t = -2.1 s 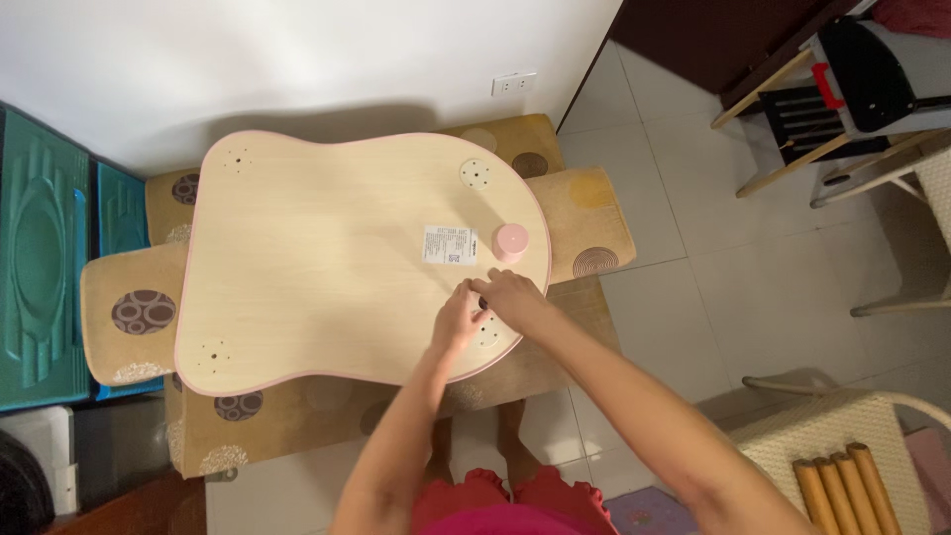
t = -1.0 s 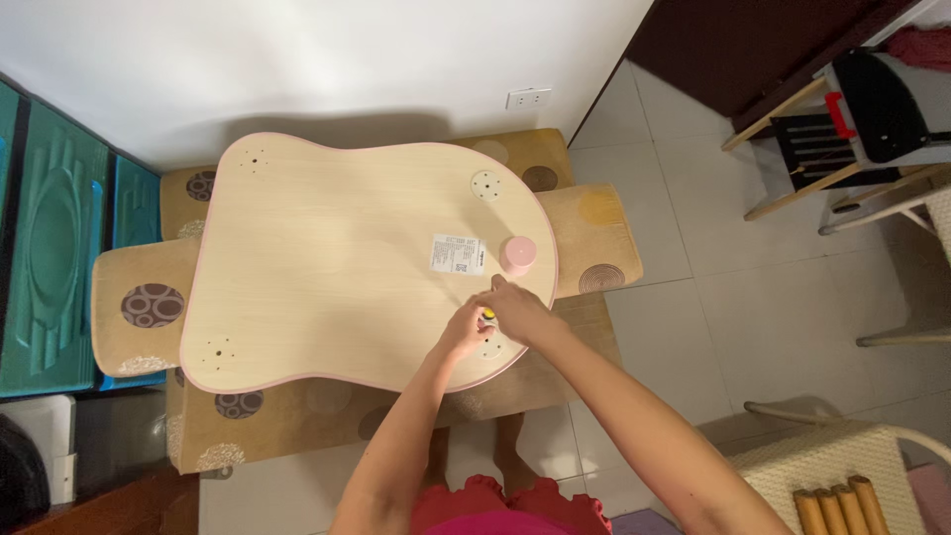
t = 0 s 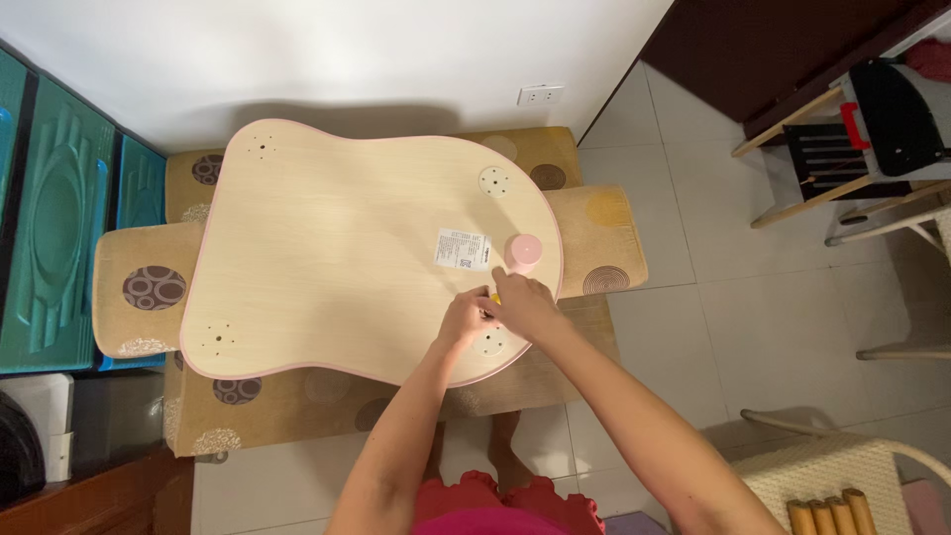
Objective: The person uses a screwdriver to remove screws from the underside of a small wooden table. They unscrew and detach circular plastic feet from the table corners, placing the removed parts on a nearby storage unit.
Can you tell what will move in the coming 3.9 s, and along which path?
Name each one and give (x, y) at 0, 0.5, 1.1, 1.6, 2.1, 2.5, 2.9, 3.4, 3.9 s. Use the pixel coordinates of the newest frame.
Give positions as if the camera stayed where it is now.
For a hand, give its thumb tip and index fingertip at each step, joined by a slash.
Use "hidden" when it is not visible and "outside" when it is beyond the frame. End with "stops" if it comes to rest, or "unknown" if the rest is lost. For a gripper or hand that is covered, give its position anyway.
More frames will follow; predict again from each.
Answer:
black and yellow screwdriver: (495, 300) (497, 312) (505, 312) (498, 333) (100, 419) outside outside outside outside
small metal screw: hidden hidden hidden (412, 324) outside outside hidden hidden hidden
left hand: (497, 320)/(492, 310) (483, 333)/(482, 308) (476, 328)/(478, 327) (420, 323)/(417, 319) outside outside outside outside outside
right hand: (483, 303)/(501, 288) (510, 319)/(496, 300) (521, 326)/(501, 301) (531, 344)/(522, 316) (93, 449)/(102, 420) outside outside outside outside

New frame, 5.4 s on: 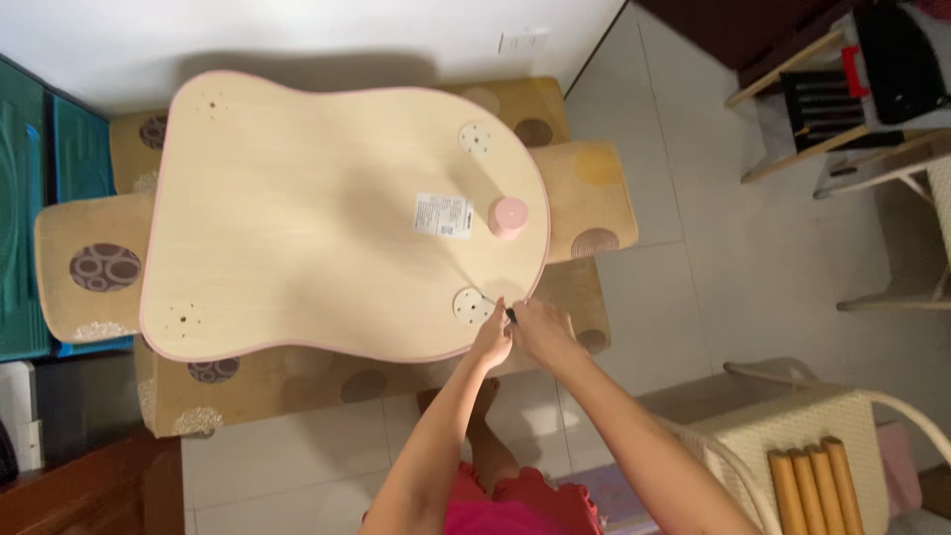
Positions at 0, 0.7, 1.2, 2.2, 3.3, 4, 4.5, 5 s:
black and yellow screwdriver: (510, 314) (508, 309) (505, 304) (497, 293) (497, 303) (501, 294) (505, 302) (501, 307)
left hand: (504, 332)/(499, 298) (507, 323)/(502, 292) (511, 313)/(501, 292) (502, 306)/(496, 296) (507, 315)/(505, 296) stops
right hand: (519, 327)/(520, 320) (508, 323)/(518, 314) (503, 317)/(494, 292) (495, 313)/(512, 295) (520, 314)/(501, 307) (494, 306)/(506, 294) (498, 319)/(501, 290) (511, 307)/(507, 297)

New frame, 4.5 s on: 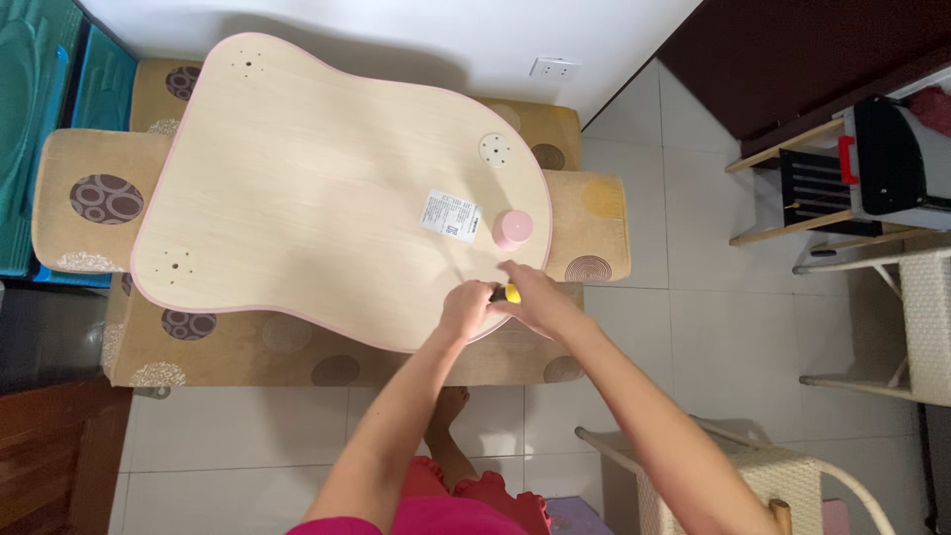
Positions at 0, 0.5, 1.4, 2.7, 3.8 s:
black and yellow screwdriver: (502, 293) (496, 298) (501, 284) (481, 300) (507, 300)
left hand: (498, 306)/(498, 301) (498, 307)/(498, 297) (499, 301)/(496, 289) (490, 309)/(471, 302) (439, 335)/(464, 304)
right hand: (496, 304)/(503, 278) (509, 297)/(506, 288) (496, 293)/(509, 288) (496, 293)/(505, 294) (521, 306)/(527, 300)

